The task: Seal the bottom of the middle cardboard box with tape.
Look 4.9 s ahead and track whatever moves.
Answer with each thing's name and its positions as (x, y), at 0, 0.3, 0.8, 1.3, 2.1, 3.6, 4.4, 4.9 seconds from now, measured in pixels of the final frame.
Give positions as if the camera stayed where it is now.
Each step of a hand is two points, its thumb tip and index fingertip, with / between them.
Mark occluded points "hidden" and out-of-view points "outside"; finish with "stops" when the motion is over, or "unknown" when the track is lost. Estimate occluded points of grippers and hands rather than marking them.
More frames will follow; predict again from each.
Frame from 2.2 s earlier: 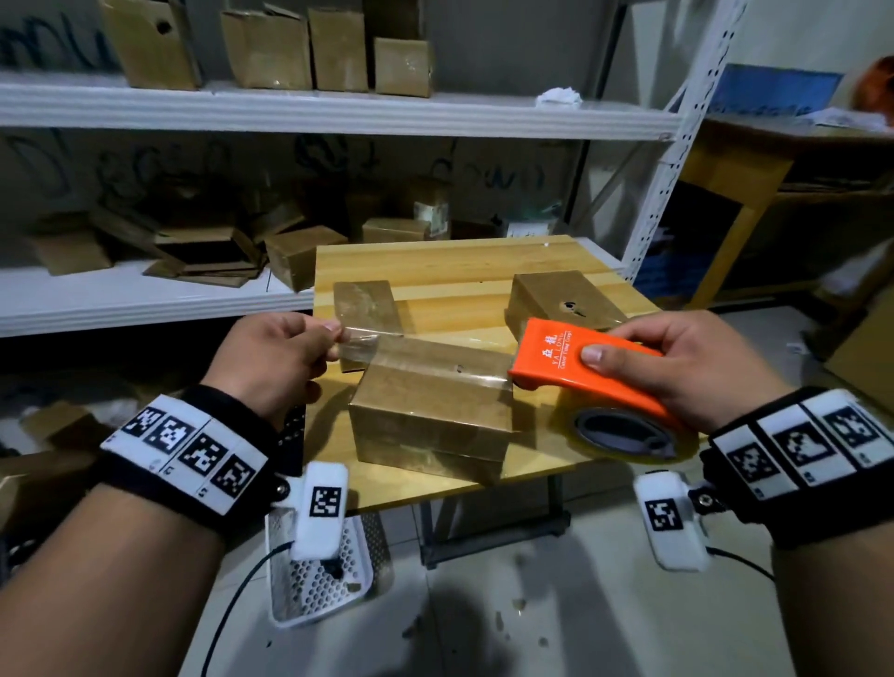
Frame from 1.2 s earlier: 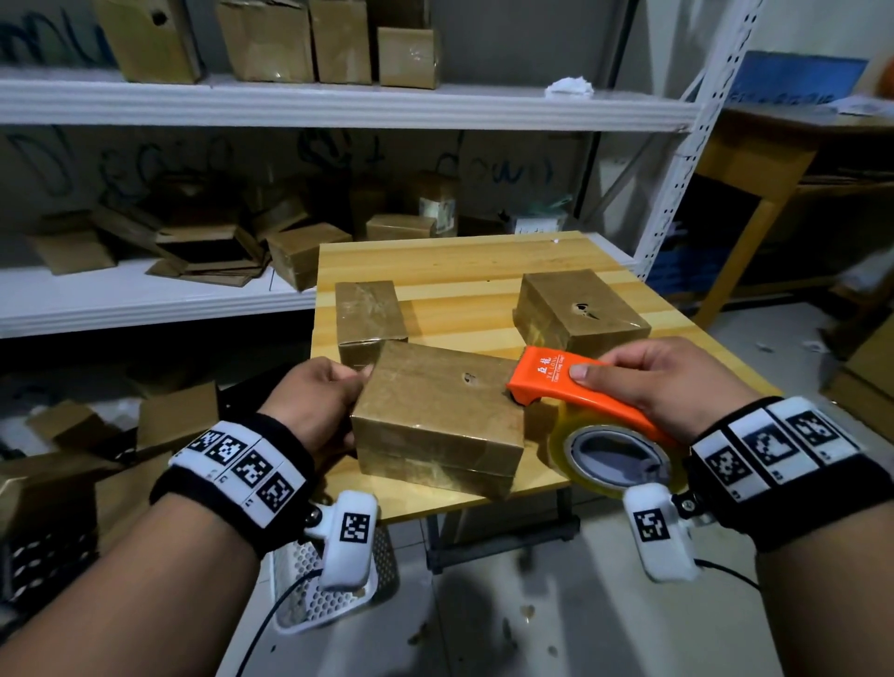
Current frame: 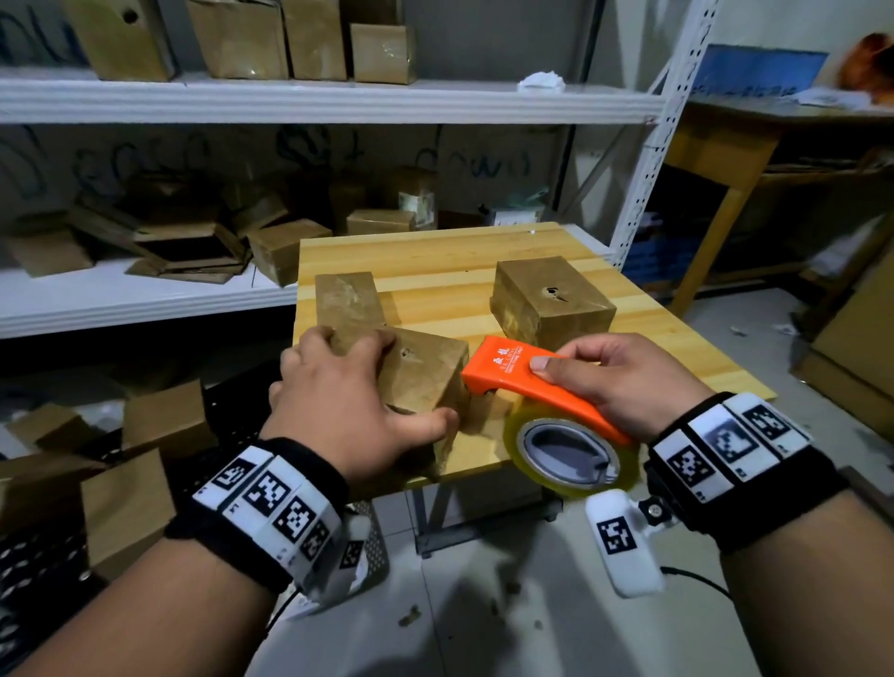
orange tape dispenser with clear tape roll: (550, 413) (563, 409) (547, 411) (518, 404) (516, 392) (516, 403) (514, 414) (514, 414)
brown cardboard box with a small puncture: (402, 394) (400, 383) (394, 365) (382, 361) (363, 358) (361, 355) (391, 393) (392, 383)
left hand: (460, 413)/(389, 334) (436, 375)/(370, 324) (403, 330)/(368, 311) (359, 305)/(368, 307) (400, 369)/(325, 293) (278, 304)/(338, 316) (321, 313)/(338, 325) (432, 421)/(356, 329)
right hand: (523, 357)/(538, 380) (542, 350)/(551, 372) (535, 358)/(534, 375) (492, 347)/(500, 372) (503, 332)/(505, 358) (502, 350)/(504, 368) (494, 356)/(501, 384) (497, 355)/(505, 384)

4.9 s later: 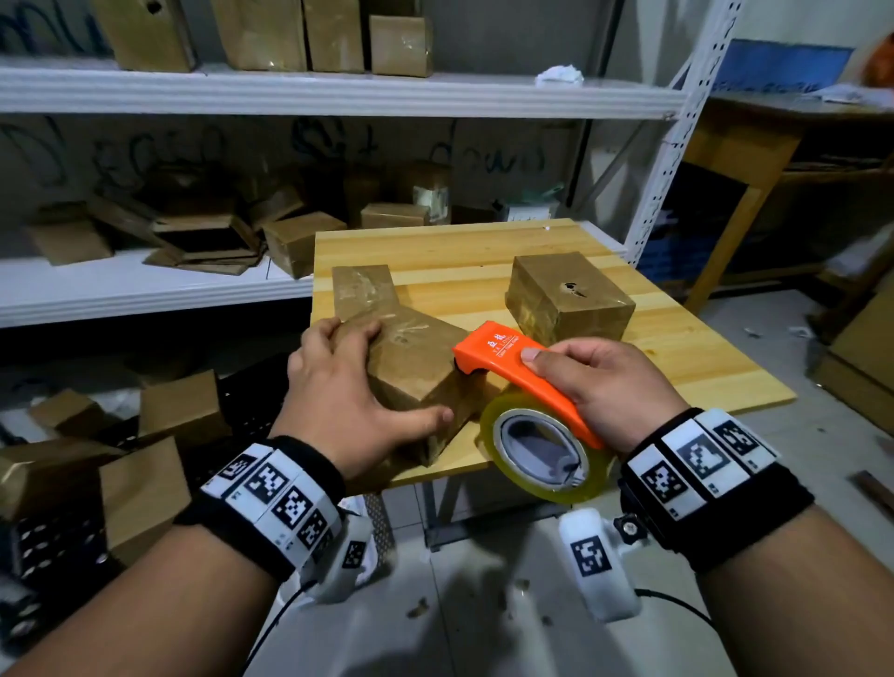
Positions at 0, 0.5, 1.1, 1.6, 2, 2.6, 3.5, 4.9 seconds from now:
orange tape dispenser with clear tape roll: (534, 408) (546, 393) (533, 398) (527, 410) (515, 409) (504, 386) (516, 389) (539, 414)
brown cardboard box with a small puncture: (411, 374) (398, 342) (397, 340) (390, 337) (391, 332) (380, 349) (385, 357) (350, 327)
left hand: (452, 412)/(375, 320) (412, 327)/(354, 307) (387, 319)/(374, 325) (371, 294)/(366, 326) (349, 287)/(351, 244) (400, 355)/(346, 279) (374, 310)/(335, 278) (274, 279)/(307, 298)
right hand: (518, 348)/(524, 378) (536, 336)/(535, 364) (526, 343)/(523, 369) (512, 354)/(516, 378) (502, 348)/(507, 378) (498, 327)/(498, 360) (513, 332)/(510, 356) (524, 360)/(528, 376)

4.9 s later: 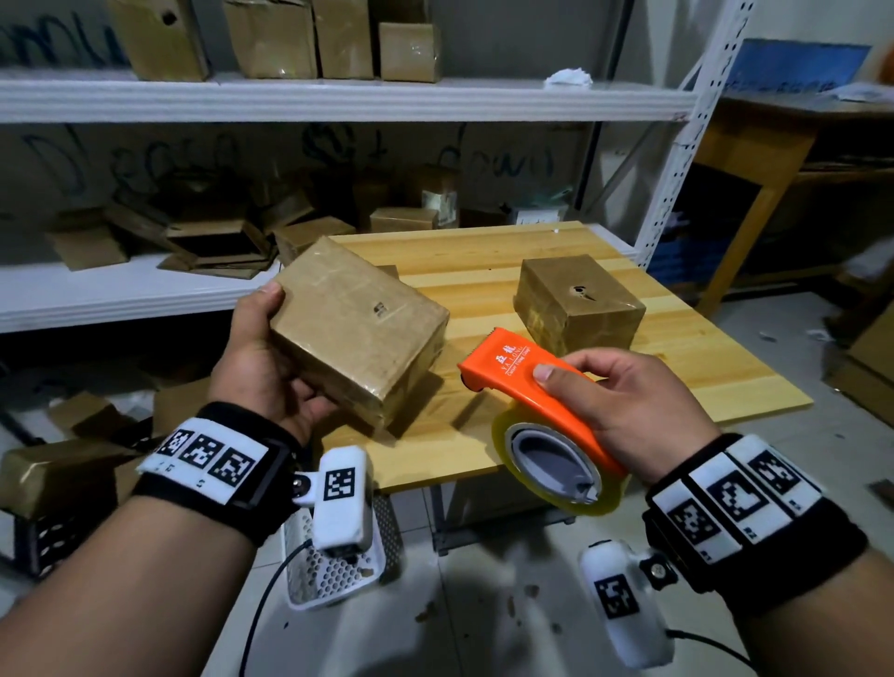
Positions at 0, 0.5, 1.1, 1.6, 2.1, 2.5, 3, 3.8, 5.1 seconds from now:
orange tape dispenser with clear tape roll: (548, 419) (551, 418) (549, 445) (558, 474) (576, 484) (622, 514) (585, 497) (615, 388) (597, 409)
brown cardboard box with a small puncture: (359, 331) (399, 350) (408, 380) (418, 400) (430, 410) (434, 413) stops
left hand: (284, 284)/(317, 303) (331, 300)/(362, 324) (330, 308)/(340, 344) (359, 337)/(366, 291) (463, 399)/(457, 342) (465, 402)/(457, 341) (464, 402)/(461, 345) (445, 373)/(458, 341) (428, 362)/(437, 331)
right hand: (532, 364)/(536, 381) (530, 365)/(535, 376) (526, 382)/(538, 412) (528, 411)/(550, 446) (546, 422)/(563, 452) (579, 453)/(601, 480) (542, 437)/(566, 458) (619, 385)/(621, 352) (465, 348)/(502, 340)

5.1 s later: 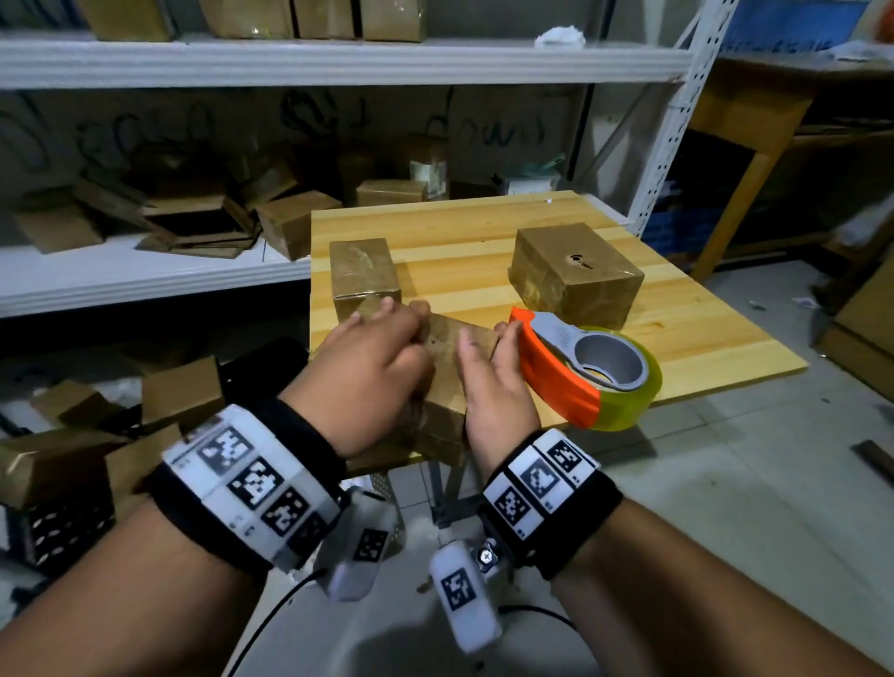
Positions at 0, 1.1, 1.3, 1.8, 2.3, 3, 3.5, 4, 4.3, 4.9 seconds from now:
brown cardboard box with a small puncture: (436, 384) (438, 367) (436, 376) (430, 383) (434, 383) (428, 388) (433, 394) (436, 390) (413, 354) (444, 246)
left hand: (425, 334)/(432, 303) (378, 291)/(377, 293) (410, 294)/(389, 287) (390, 312)/(379, 320) (360, 306)/(382, 322) (439, 408)/(389, 316) (417, 342)/(393, 309) (371, 303)/(382, 312) (340, 277)/(349, 296) (384, 218)/(386, 218)
right hand: (462, 319)/(499, 312) (506, 312)/(496, 299) (522, 309)/(496, 293) (477, 318)/(484, 307) (513, 314)/(490, 313) (525, 311)/(490, 322) (506, 320)/(483, 321) (510, 296)/(476, 310) (479, 335)/(481, 299) (514, 252)/(515, 235)

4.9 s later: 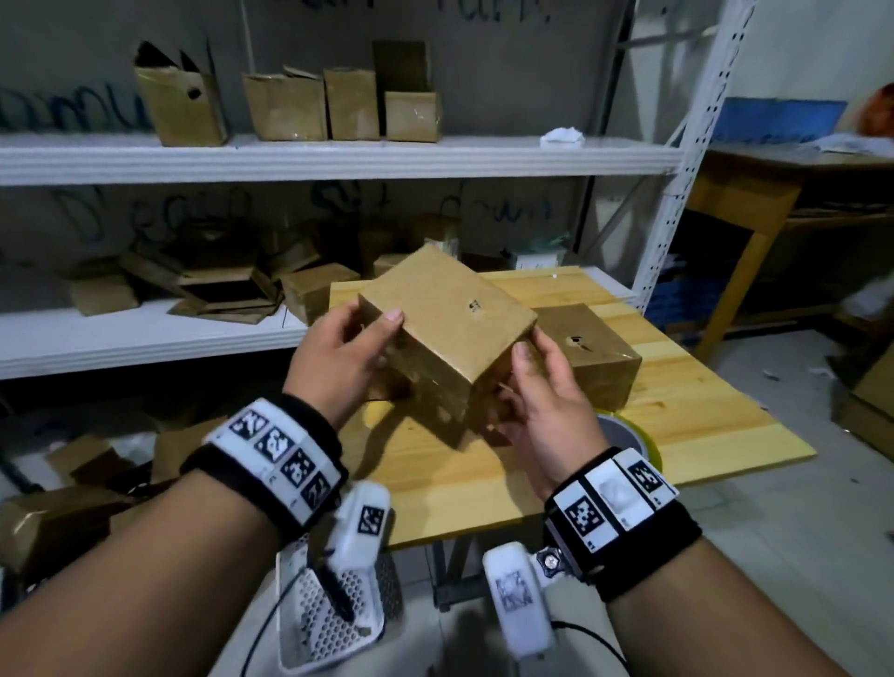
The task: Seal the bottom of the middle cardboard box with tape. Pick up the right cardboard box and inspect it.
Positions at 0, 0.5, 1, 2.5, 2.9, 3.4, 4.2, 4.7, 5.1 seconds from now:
brown cardboard box with a small puncture: (448, 335) (460, 318) (436, 340) (438, 324) stops
brown cardboard box with a larger torn hole: (590, 353) (590, 353) (590, 353) (590, 353) (590, 353) (585, 354) (575, 301) (459, 448) (432, 459)
left hand: (395, 310)/(396, 309) (439, 276)/(420, 263) (432, 326)/(393, 295) (549, 310)/(517, 309) (565, 319)/(519, 324) (574, 338)/(553, 353) (535, 319)/(511, 279) (449, 473)/(403, 429) (405, 468)/(383, 441)
right hand: (512, 344)/(515, 324) (498, 302)/(503, 313) (501, 312)/(471, 348) (735, 321)/(670, 345) (729, 321)/(675, 350) (715, 313)/(655, 356) (713, 303)/(646, 322) (505, 479)/(512, 452) (477, 495)/(488, 472)

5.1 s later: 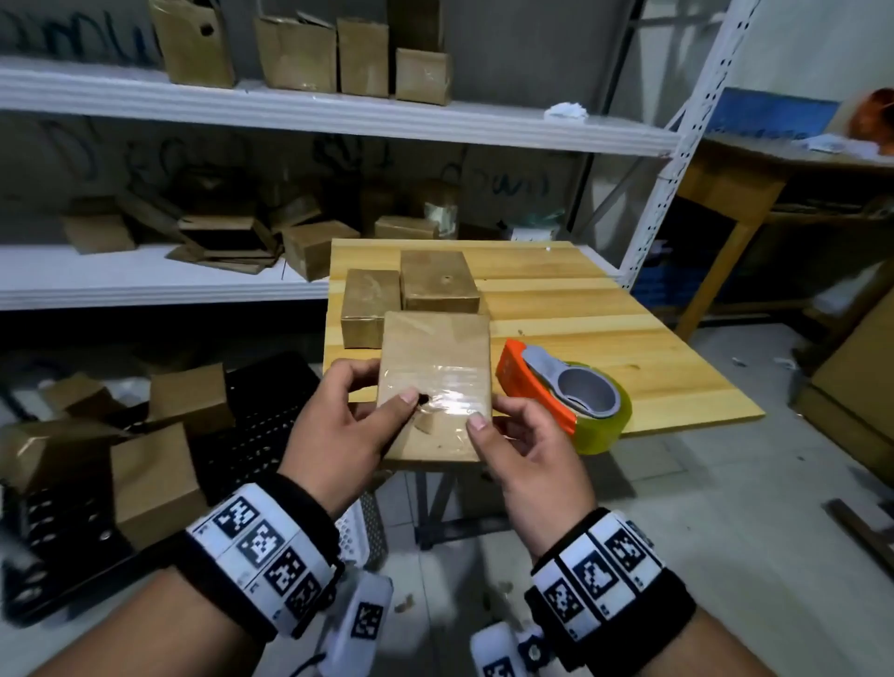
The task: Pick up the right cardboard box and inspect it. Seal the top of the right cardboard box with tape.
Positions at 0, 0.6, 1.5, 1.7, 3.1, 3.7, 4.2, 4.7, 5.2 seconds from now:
orange tape dispenser with clear tape roll: (563, 395) (563, 395) (551, 383) (548, 369) (556, 396) (559, 394) (603, 404) (610, 413) (611, 418)
brown cardboard box with a larger torn hole: (434, 387) (438, 400) (426, 400) (433, 399) (457, 390) stops
left hand: (411, 391)/(392, 368) (442, 397)/(409, 368) (406, 428)/(400, 370) (412, 423)/(416, 384) (480, 338)/(498, 357) (439, 331)/(447, 345) (380, 313)/(391, 326) (389, 282)/(390, 300) (384, 289)/(381, 307)
right hand: (472, 418)/(482, 401) (473, 419)/(481, 409) (528, 397)/(549, 366) (565, 363)/(570, 350) (568, 355)/(583, 360) (568, 359)/(587, 364) (605, 368)/(625, 371) (607, 366)/(630, 385) (605, 366)/(632, 392)

